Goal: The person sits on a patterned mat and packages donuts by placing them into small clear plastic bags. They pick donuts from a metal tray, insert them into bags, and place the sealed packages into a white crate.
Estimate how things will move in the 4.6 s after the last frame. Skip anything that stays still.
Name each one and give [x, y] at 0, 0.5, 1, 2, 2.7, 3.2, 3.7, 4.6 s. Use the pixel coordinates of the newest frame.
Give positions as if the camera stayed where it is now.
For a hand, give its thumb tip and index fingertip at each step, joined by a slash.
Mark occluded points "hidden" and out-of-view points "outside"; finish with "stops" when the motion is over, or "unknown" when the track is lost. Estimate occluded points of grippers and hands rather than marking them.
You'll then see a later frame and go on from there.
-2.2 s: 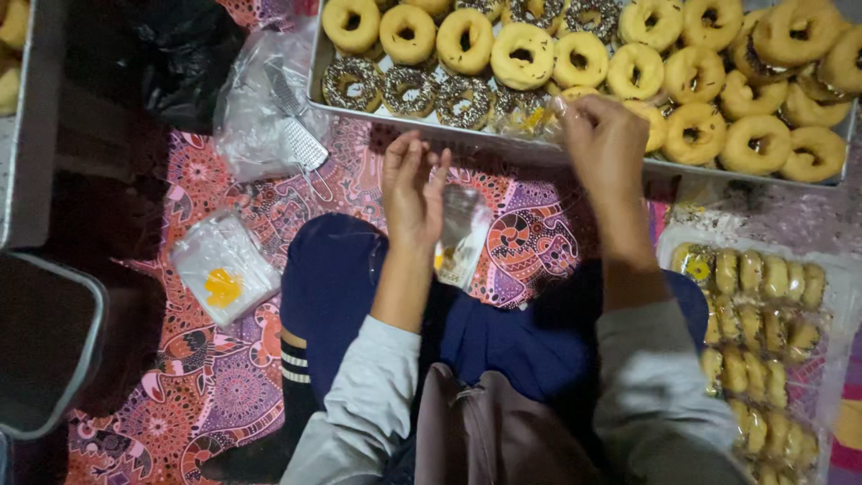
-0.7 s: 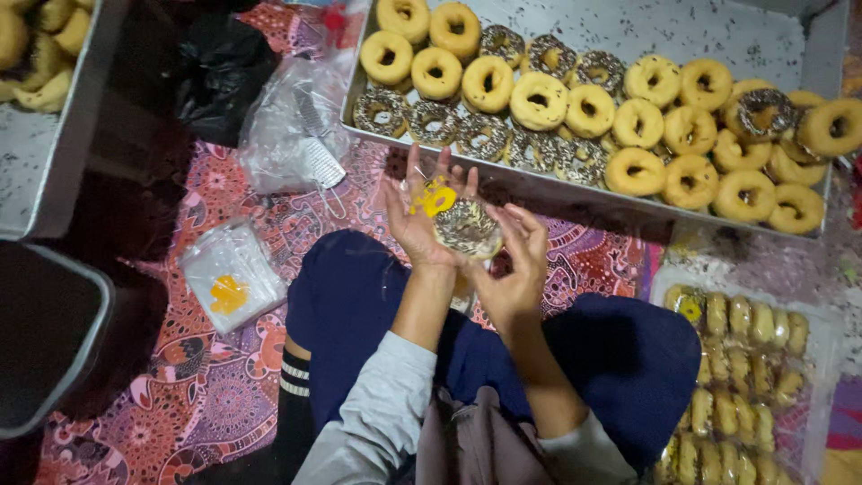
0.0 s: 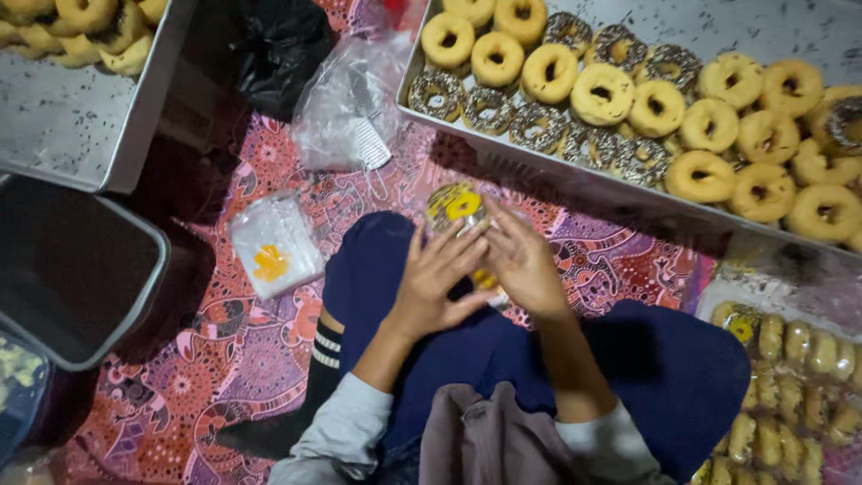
chocolate sprinkle donut: [455, 213] [399, 326] [397, 307] [402, 275] [584, 274] stops
chocolate sprinkle donut: [700, 178] [700, 178] [700, 178] [700, 178] [700, 178] [700, 178] [683, 167] [531, 183]
small clear bag with yellow logo: [457, 209] [401, 305] [403, 296] [402, 274] [584, 274] stops
small clear bag with yellow logo: hidden hidden hidden hidden [514, 229] [550, 185] [530, 183] [533, 169]
left hand: [488, 293]/[480, 252] [374, 288]/[379, 284] [365, 290]/[375, 278] [380, 296]/[381, 305] [526, 246]/[528, 237] [552, 229]/[557, 223] [501, 154]/[516, 157] [535, 227]/[500, 199]
right hand: [488, 248]/[483, 198] [399, 312]/[404, 310] [444, 250]/[437, 234] [438, 289]/[442, 285] [533, 225]/[547, 211] [563, 229]/[562, 210] [661, 174]/[742, 130] [543, 218]/[563, 167]

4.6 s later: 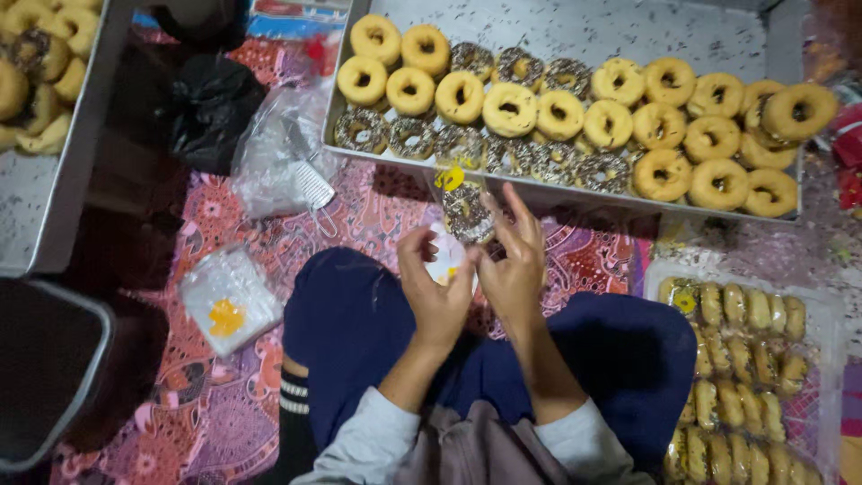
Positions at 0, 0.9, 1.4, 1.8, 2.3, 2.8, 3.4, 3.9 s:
chocolate sprinkle donut: [466, 209] [370, 362] [355, 340] [372, 357] [351, 329] [352, 339] [355, 340] [358, 344]
small clear bag with yellow logo: [459, 197] [366, 350] [349, 330] [368, 346] [355, 328] [354, 338] [358, 340] [361, 343]
left hand: [472, 253]/[432, 229] [342, 333]/[347, 320] [322, 340]/[322, 324] [333, 329]/[343, 327] [321, 350]/[325, 361] [318, 352]/[322, 363] [324, 354]/[330, 368] [325, 356]/[331, 369]
right hand: [478, 242]/[486, 192] [366, 346]/[355, 333] [392, 339]/[386, 311] [379, 312]/[361, 315] [401, 325]/[395, 324] [399, 324]/[399, 348] [392, 339]/[379, 321] [394, 341]/[386, 352]

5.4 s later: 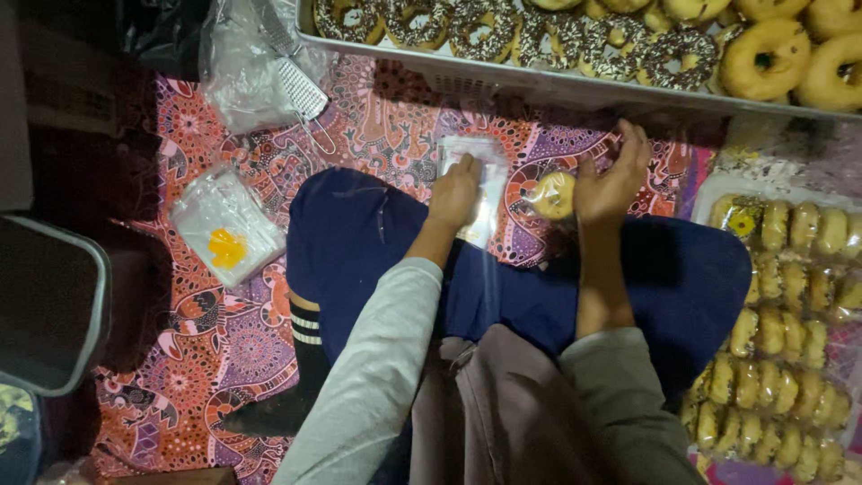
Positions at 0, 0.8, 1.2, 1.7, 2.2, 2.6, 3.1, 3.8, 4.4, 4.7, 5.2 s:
chocolate sprinkle donut: [764, 61] [764, 61] [764, 61] [764, 61] [751, 56] [594, 173] [491, 141] [394, 253] [363, 287] [366, 268] [367, 262]
small clear bag with yellow logo: [474, 182] [480, 192] [496, 194] [567, 124] [511, 117] [472, 103] [472, 115] [397, 240] [362, 282] [363, 256] [366, 259]
left hand: [473, 189]/[473, 178] [480, 171]/[473, 167] [506, 172]/[499, 168] [563, 192]/[561, 170] [489, 96]/[485, 75] [419, 84]/[456, 74] [447, 109]/[503, 78] [368, 245]/[374, 234] [349, 263]/[351, 247] [340, 279]/[337, 254] [329, 257]/[338, 258]
right hand: [593, 157]/[613, 139] [504, 183]/[504, 173] [526, 184]/[514, 167] [558, 177]/[570, 131] [718, 69]/[792, 49] [584, 202]/[617, 133] [488, 174]/[499, 121] [421, 251]/[426, 232] [347, 256]/[312, 232] [395, 293]/[385, 234] [390, 229]/[370, 234]

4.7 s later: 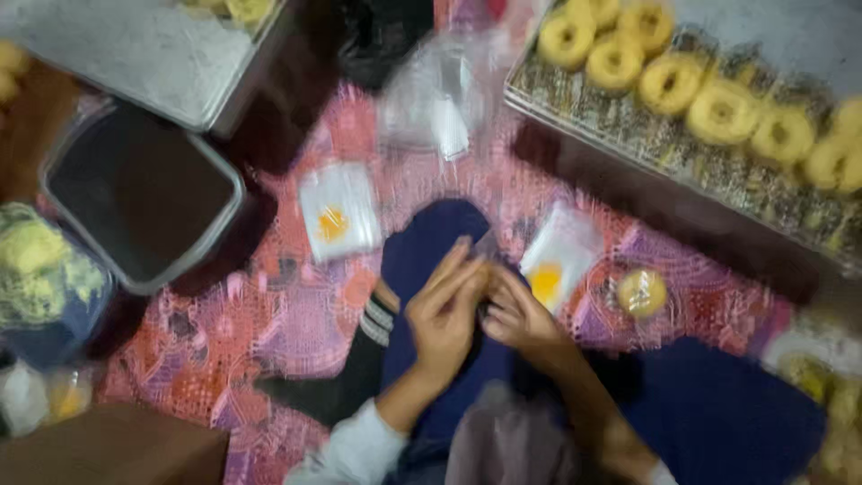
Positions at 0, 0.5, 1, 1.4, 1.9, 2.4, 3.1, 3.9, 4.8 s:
chocolate sprinkle donut: [641, 295] [641, 295] [641, 295] [660, 278] [650, 263] [606, 154] [615, 207] outside outside
chocolate sprinkle donut: [641, 292] [641, 292] [641, 292] [664, 271] [646, 253] [585, 157] [618, 203] outside outside
chocolate sprinkle donut: [478, 280] [470, 277] [499, 267] [672, 263] [645, 240] [558, 156] [629, 198] outside outside
small clear bag with yellow logo: [641, 295] [641, 295] [641, 295] [660, 278] [650, 263] [609, 158] [615, 207] outside outside
small clear bag with yellow logo: [641, 292] [641, 292] [641, 292] [664, 271] [646, 253] [585, 157] [618, 203] outside outside
small clear bag with yellow logo: [480, 269] [471, 275] [494, 270] [666, 265] [636, 243] [555, 159] [607, 194] outside outside
left hand: [471, 279]/[471, 258] [437, 264]/[442, 267] [478, 280]/[476, 285] [657, 249]/[642, 240] [645, 244]/[651, 249] [559, 170]/[576, 146] [603, 233]/[612, 191] [646, 430]/[673, 375] [657, 400]/[667, 373]
right hand: [486, 313]/[490, 261] [505, 255]/[481, 256] [548, 271]/[534, 267] [678, 265]/[680, 259] [674, 250]/[666, 233] [623, 203]/[647, 182] [641, 216]/[636, 201] outside outside

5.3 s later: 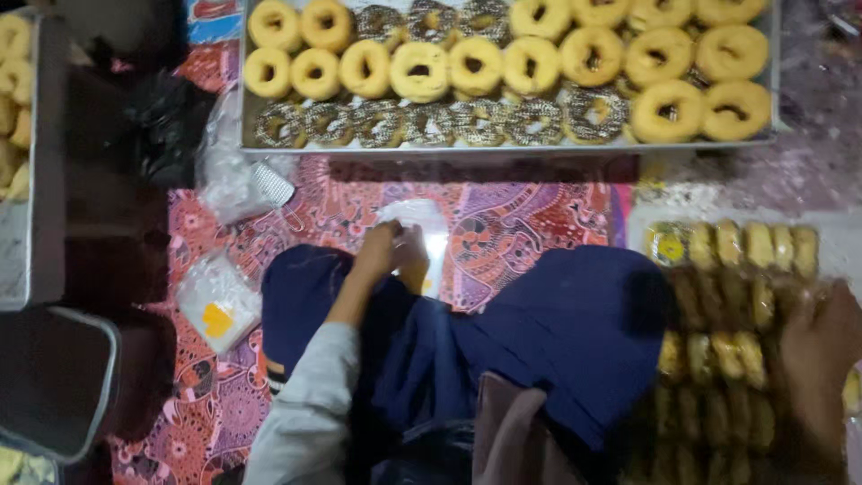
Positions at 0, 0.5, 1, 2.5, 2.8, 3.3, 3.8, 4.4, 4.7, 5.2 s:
chocolate sprinkle donut: [419, 71] [419, 71] [419, 71] [412, 44] [326, 140] [211, 218] [122, 339] [131, 403] [123, 389] [224, 348]
small clear bag with yellow logo: [415, 242] [418, 223] [375, 222] [292, 170] [280, 165] [225, 210] [150, 324] [160, 380] [153, 368] [236, 336]
left hand: [405, 243]/[401, 233] [419, 230]/[415, 217] [363, 206]/[352, 182] [293, 168]/[316, 155] [290, 170]/[303, 150] [327, 208]/[339, 178] [291, 308]/[284, 296] [296, 299]/[302, 290] [267, 311]/[275, 300] [273, 298]/[305, 291]
right hand: [806, 304]/[837, 293] [465, 208]/[479, 172] [399, 209]/[395, 198] [430, 67]/outside [417, 162]/[421, 125] [331, 224]/[323, 172] [320, 280]/[304, 253] [264, 324]/[237, 311] [340, 245]/[330, 223] [341, 273]/[323, 274]

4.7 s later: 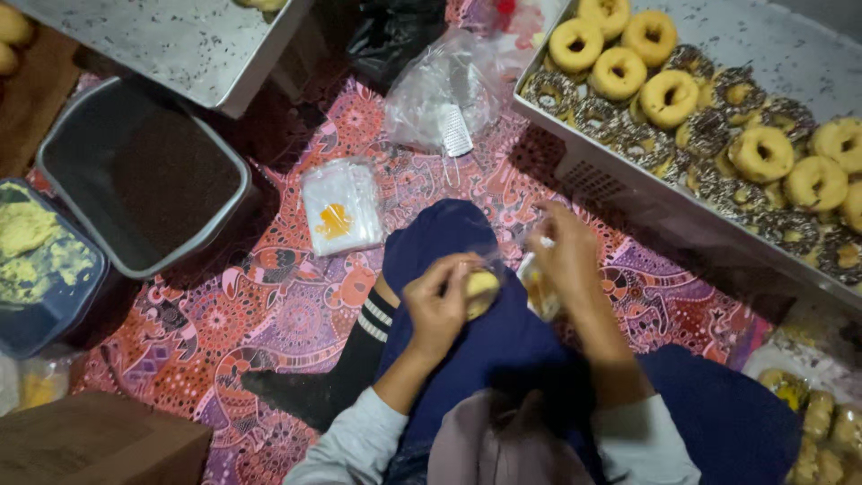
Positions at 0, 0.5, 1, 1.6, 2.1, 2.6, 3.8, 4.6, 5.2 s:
chocolate sprinkle donut: [478, 291] [480, 289] [493, 225] [620, 314] [645, 321] stops
chocolate sprinkle donut: [668, 98] [668, 98] [668, 98] [668, 98] [668, 98] [668, 98] [668, 98] [638, 205] [536, 202]
small clear bag with yellow logo: [481, 282] [481, 281] [494, 226] [621, 314] [645, 321] stops
small clear bag with yellow logo: hidden hidden hidden [544, 281] [560, 269] [568, 261] [598, 193] [500, 167] [542, 200]
left hand: [459, 262]/[469, 257] [433, 246]/[457, 256] [453, 259]/[452, 268] [544, 275]/[547, 265] [556, 268]/[557, 262] [566, 233]/[565, 232] [600, 235]/[572, 188] [473, 160]/[499, 148] [567, 312]/[553, 233]
right hand: [536, 241]/[537, 217] [512, 263]/[478, 250] [514, 246]/[515, 251] [633, 279]/[645, 270] [632, 269]/[658, 256] [635, 239]/[660, 203] [593, 242]/[598, 204] [636, 242]/[653, 188] [547, 240]/[565, 191]

